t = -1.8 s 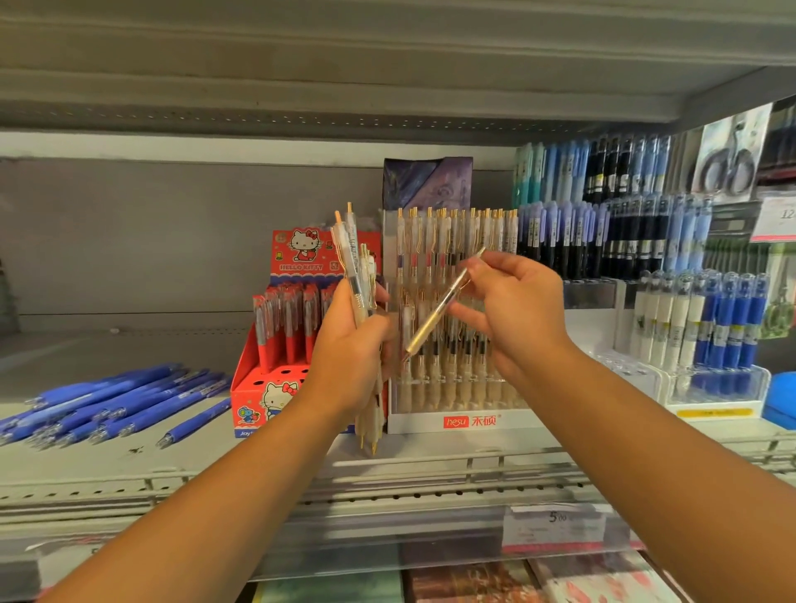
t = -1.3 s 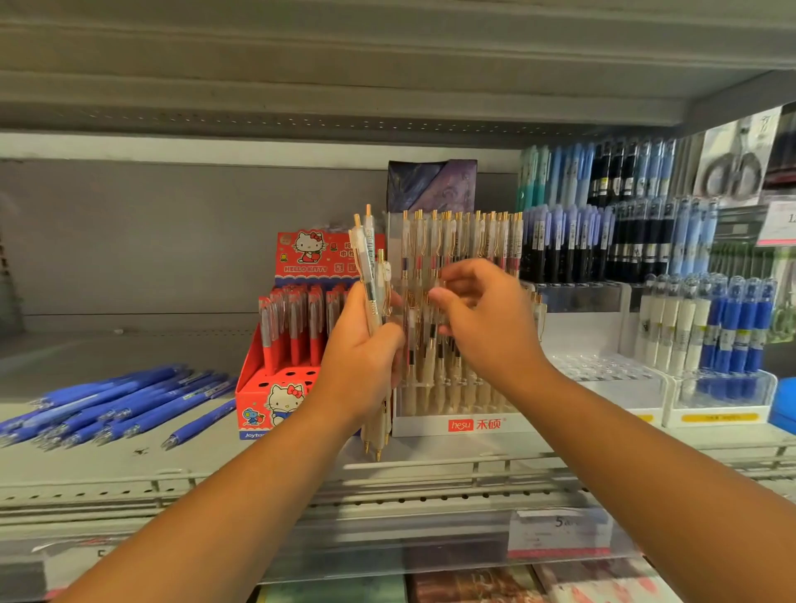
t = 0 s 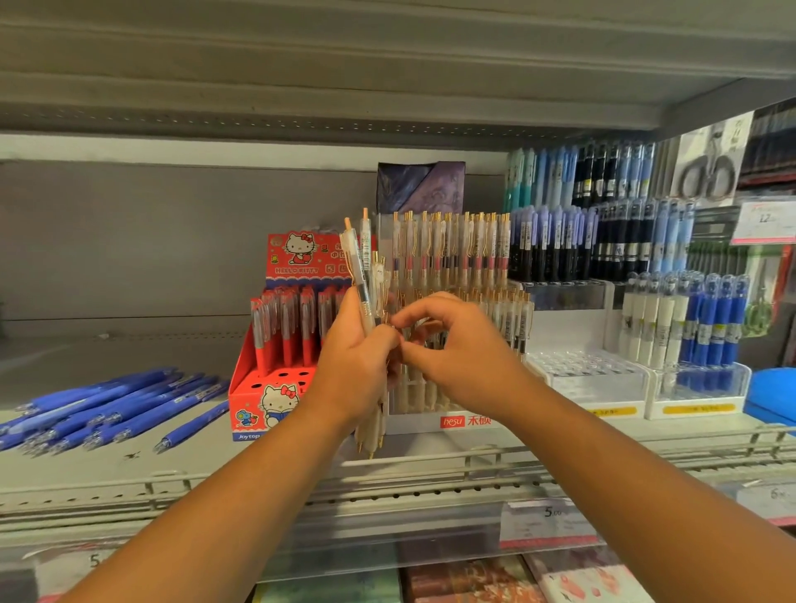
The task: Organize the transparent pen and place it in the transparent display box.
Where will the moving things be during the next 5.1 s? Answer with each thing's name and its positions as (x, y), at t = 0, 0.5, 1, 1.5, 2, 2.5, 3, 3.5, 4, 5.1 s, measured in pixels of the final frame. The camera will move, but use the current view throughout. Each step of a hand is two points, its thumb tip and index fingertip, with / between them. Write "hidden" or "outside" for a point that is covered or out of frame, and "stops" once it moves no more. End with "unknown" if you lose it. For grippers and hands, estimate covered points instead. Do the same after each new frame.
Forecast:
bunch of transparent pens: (369, 333) (363, 325) (367, 322) (373, 325) (407, 325) (392, 324) stops
transparent pen with gold clicker: hidden (414, 340) (449, 324) (439, 346) hidden hidden hidden hidden hidden hidden
transparent pen with gold clicker: hidden hidden hidden hidden hidden (451, 323) (477, 322) (464, 335) (453, 351) hidden
left hand: (395, 335)/(406, 297) (383, 327)/(390, 291) (390, 317)/(397, 276) (398, 315)/(407, 302) (430, 337)/(452, 308) (419, 320)/(428, 301) (416, 326)/(429, 302) (421, 323)/(421, 302) (423, 322)/(428, 303) (415, 320)/(418, 307)
right hand: (392, 343)/(387, 326) (434, 304)/(436, 296) (459, 291)/(460, 270) (439, 320)/(438, 305) (430, 326)/(431, 299) (472, 296)/(467, 285) (489, 294)/(488, 272) (472, 311)/(468, 280) (461, 323)/(454, 297) (516, 275)/(528, 255)

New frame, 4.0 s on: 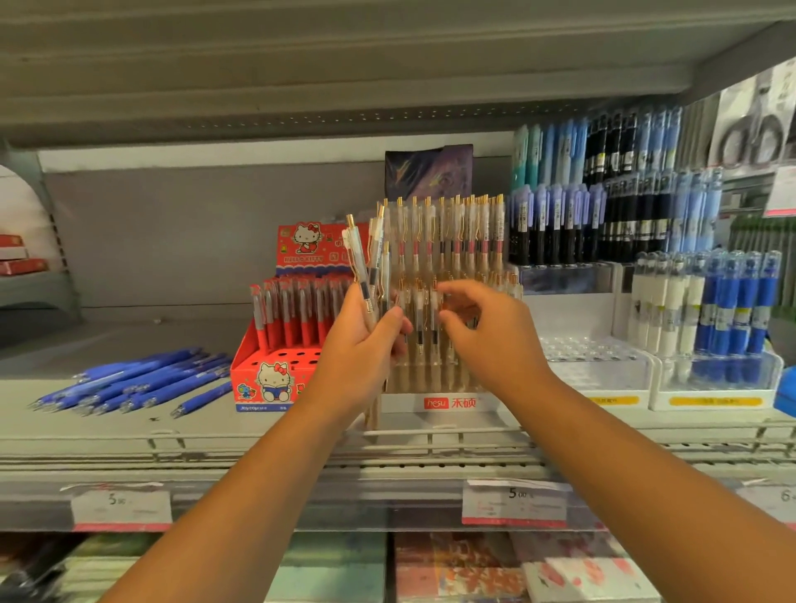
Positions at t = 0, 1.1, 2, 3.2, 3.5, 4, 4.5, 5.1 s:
transparent pen with gold clicker: hidden (473, 304) (451, 329) hidden hidden hidden hidden hidden
transparent pen with gold clicker: hidden hidden hidden (443, 301) (485, 299) (465, 330) (466, 333) hidden
left hand: (397, 304)/(401, 285) (389, 303)/(393, 290) (395, 305)/(394, 289) (390, 314)/(406, 291) (393, 309)/(404, 292) (388, 308)/(407, 295) (391, 302)/(400, 294) (415, 308)/(422, 287)
right hand: (441, 306)/(436, 280) (491, 256)/(500, 235) (452, 293)/(454, 282) (459, 256)/(464, 241) (494, 256)/(504, 241) (455, 295)/(472, 286) (467, 298)/(474, 283) (422, 324)/(411, 293)

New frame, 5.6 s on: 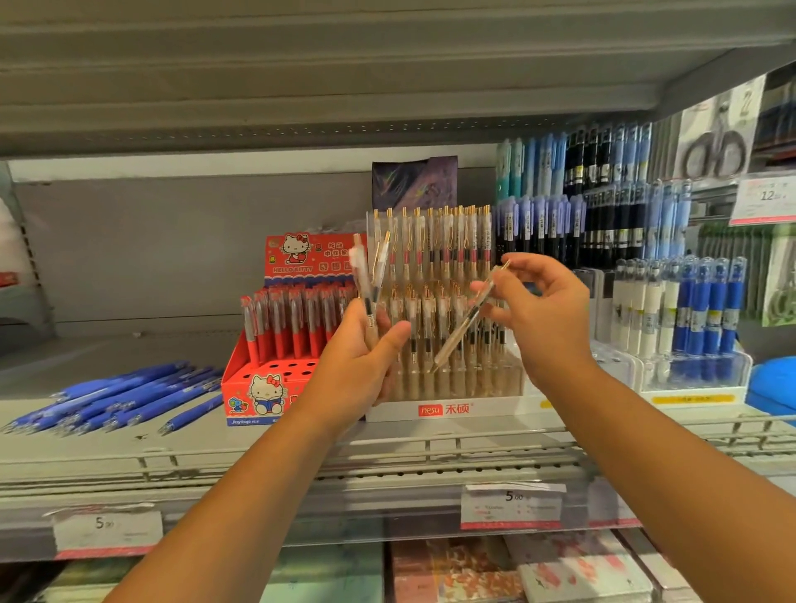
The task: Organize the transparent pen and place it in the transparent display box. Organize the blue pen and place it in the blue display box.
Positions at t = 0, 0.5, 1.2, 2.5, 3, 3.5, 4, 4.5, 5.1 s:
transparent pen with gold clicker: (468, 320) (497, 318) (476, 343) hidden hidden hidden hidden hidden hidden
transparent pen with gold clicker: hidden hidden hidden (514, 305) (495, 332) hidden hidden hidden hidden
transparent pen with gold clicker: hidden hidden hidden (405, 315) (414, 314) (445, 326) (529, 308) (507, 329) (508, 335)
left hand: (405, 318)/(398, 325) (390, 314)/(406, 331) (393, 319)/(414, 333) (411, 325)/(415, 344) (408, 329)/(423, 332) (442, 359)/(435, 342) (475, 355)/(463, 269) (464, 357)/(448, 278) (467, 348)/(453, 271)
right hand: (495, 273)/(501, 261) (513, 266)/(522, 253) (472, 292)/(475, 272) (521, 277)/(535, 253) (483, 317)/(491, 296) (466, 319)/(485, 295) (535, 284)/(550, 257) (504, 304)/(507, 276) (507, 310)/(516, 280)

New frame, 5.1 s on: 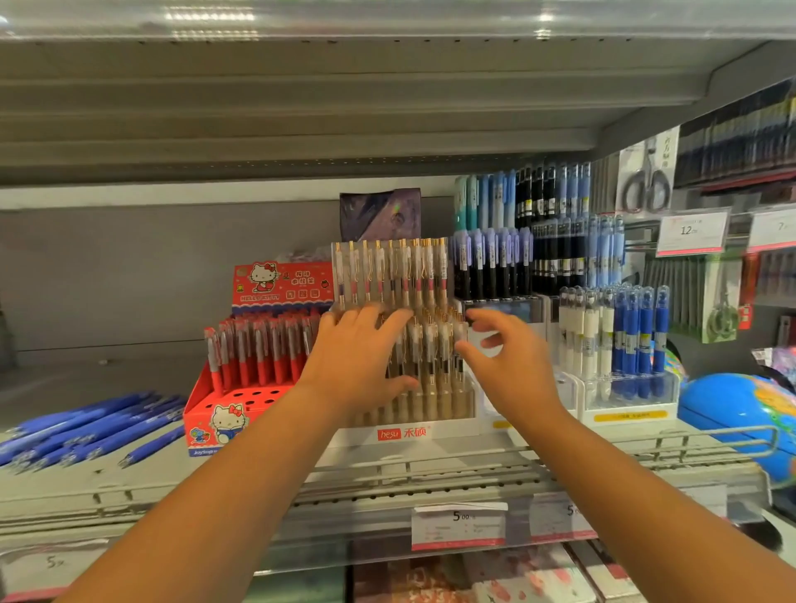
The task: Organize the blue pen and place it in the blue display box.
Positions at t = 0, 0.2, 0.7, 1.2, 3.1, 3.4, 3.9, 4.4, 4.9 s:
bunch of blue pens: (77, 428) (77, 428) (56, 427) (12, 435) (46, 424) (34, 425) outside (87, 364) (419, 414)
blue pen: hidden hidden hidden hidden (117, 367) (77, 363) outside (138, 387) (504, 436)
left hand: (422, 374)/(409, 301) (386, 363)/(379, 311) (73, 425)/(80, 400) (34, 418)/(38, 403) (75, 438)/(67, 429) (62, 443)/(60, 431) (50, 354)/(58, 341) (187, 389)/(169, 362) (470, 441)/(469, 413)
right hand: (458, 338)/(467, 309) (426, 336)/(426, 299) (160, 393)/(161, 367) (83, 400)/(103, 390) (155, 352)/(153, 357) (139, 364)/(118, 354) (80, 335)/(89, 329) (227, 359)/(251, 343) (519, 397)/(533, 370)

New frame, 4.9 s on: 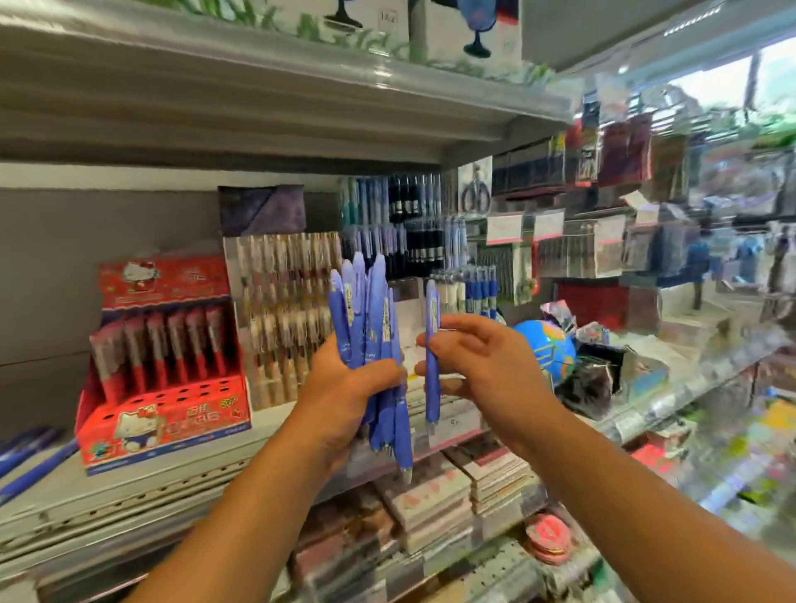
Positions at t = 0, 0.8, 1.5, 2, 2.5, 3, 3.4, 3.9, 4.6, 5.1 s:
bunch of blue pens: (372, 354) (344, 298) (360, 306) (362, 309) (365, 312) (358, 310) stops
blue pen: (432, 352) (402, 286) (382, 309) stops
blue pen: hidden hidden hidden hidden (389, 324) (392, 300) (391, 290) (381, 314) hidden hidden
left hand: (401, 371)/(394, 357) (368, 300)/(352, 283) (383, 315)/(367, 288) (387, 317)/(371, 289) (389, 308)/(372, 279) (378, 312)/(370, 291) (376, 311)/(365, 287) (382, 310)/(367, 287) (382, 310)/(370, 285) (378, 313)/(363, 285)
right hand: (429, 337)/(434, 319) (392, 285)/(400, 244) (373, 314)/(367, 275) (377, 294)/(383, 284) (382, 306)/(370, 304) (389, 279)/(390, 267) (386, 274)/(397, 259) (380, 297)/(372, 278) (374, 303)/(363, 292) (375, 298)/(369, 283)

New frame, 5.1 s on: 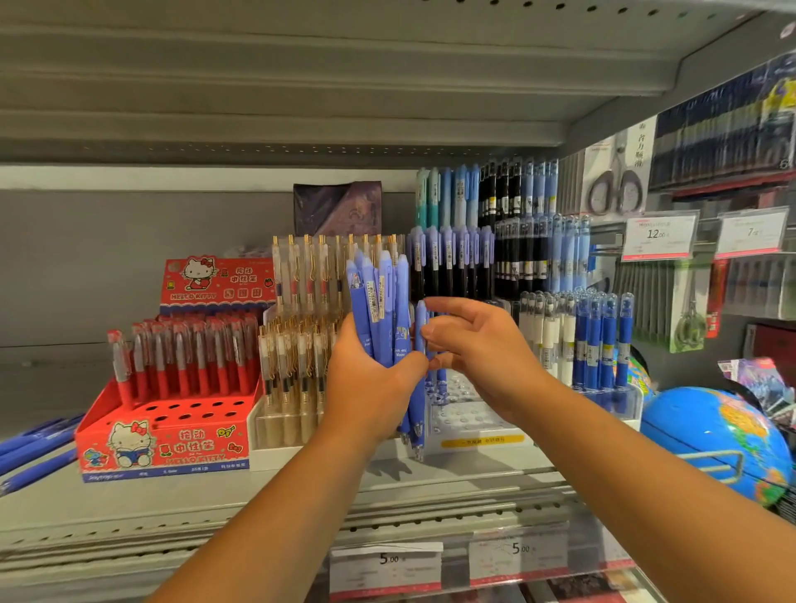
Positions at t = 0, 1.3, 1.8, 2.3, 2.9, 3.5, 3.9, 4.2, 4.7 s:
bunch of blue pens: (384, 346) (388, 344) (397, 352) (389, 349) (394, 351) stops
blue pen: (420, 367) (457, 350) stops
blue pen: hidden hidden (424, 355) (447, 327) (472, 334) (472, 341) (473, 347) stops
blue pen: hidden hidden hidden hidden hidden hidden (424, 396) (436, 358) (485, 316)
left hand: (420, 350)/(402, 308) (421, 352)/(403, 326) (434, 356)/(418, 319) (416, 351)/(408, 330) (418, 354)/(413, 328) (422, 355)/(413, 321) (427, 360)/(421, 326) (425, 356)/(418, 326) (421, 356)/(414, 324)
right hand: (421, 328)/(419, 305) (460, 315)/(464, 286) (418, 330)/(417, 318) (450, 300)/(465, 273) (475, 321)/(477, 290) (446, 321)/(438, 310) (421, 350)/(415, 349) (442, 309)/(441, 302) (491, 281)/(487, 261)

